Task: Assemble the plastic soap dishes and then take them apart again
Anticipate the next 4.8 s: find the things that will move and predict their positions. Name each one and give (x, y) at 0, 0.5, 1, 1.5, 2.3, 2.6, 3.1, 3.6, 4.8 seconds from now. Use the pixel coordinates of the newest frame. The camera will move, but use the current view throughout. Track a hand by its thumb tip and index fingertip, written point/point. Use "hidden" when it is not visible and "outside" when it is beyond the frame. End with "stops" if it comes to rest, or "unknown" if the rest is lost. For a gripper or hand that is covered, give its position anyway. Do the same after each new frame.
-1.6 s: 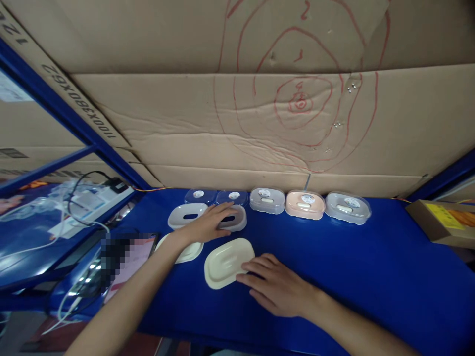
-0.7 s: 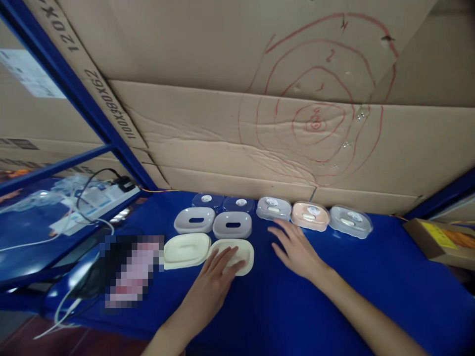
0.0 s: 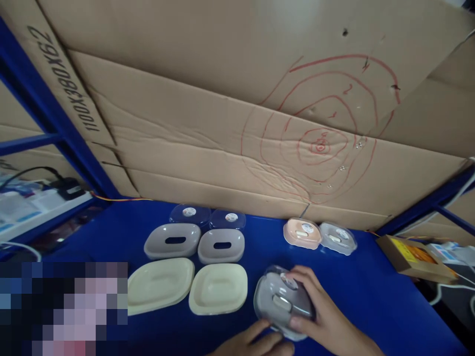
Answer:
clear soap dish lid: (285, 295) (261, 225) stops
gray slotted soap tray: (283, 306) (285, 319) (284, 326) (303, 289) (268, 251) stops
cream soap dish base: hidden (284, 320) (286, 328) (285, 336) (271, 298) (271, 298) (271, 298) (272, 293) (269, 274)
clear soap dish lid: (303, 230) (303, 230) (303, 230) (303, 230) (303, 230) (303, 230) (302, 231) (301, 229) (308, 248)
peach slotted soap tray: (302, 235) (302, 235) (302, 235) (302, 235) (302, 235) (302, 235) (301, 235) (299, 234) (294, 324)
right hand: (290, 314)/(286, 275) (262, 237)/(259, 224) outside/(283, 310) (305, 311)/(302, 283) (287, 283)/(278, 265) (287, 282)/(280, 263) (308, 251)/(307, 233) (307, 250)/(309, 230) (314, 264)/(309, 240)

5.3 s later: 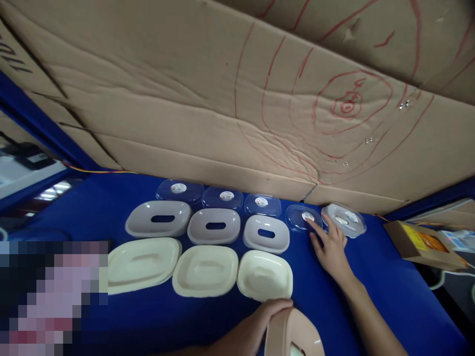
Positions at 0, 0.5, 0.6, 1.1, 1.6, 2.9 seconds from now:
peach slotted soap tray: (290, 314) (291, 319) (282, 299) (323, 244) (309, 243) (309, 237)
cream soap dish base: (290, 314) (291, 318) (282, 299) (288, 337) (292, 342) (316, 282)
right hand: (313, 234)/(308, 221) (319, 284)/(305, 244) outside/(281, 279) (328, 262)/(326, 241) (314, 286)/(306, 247) (329, 243)/(330, 222)

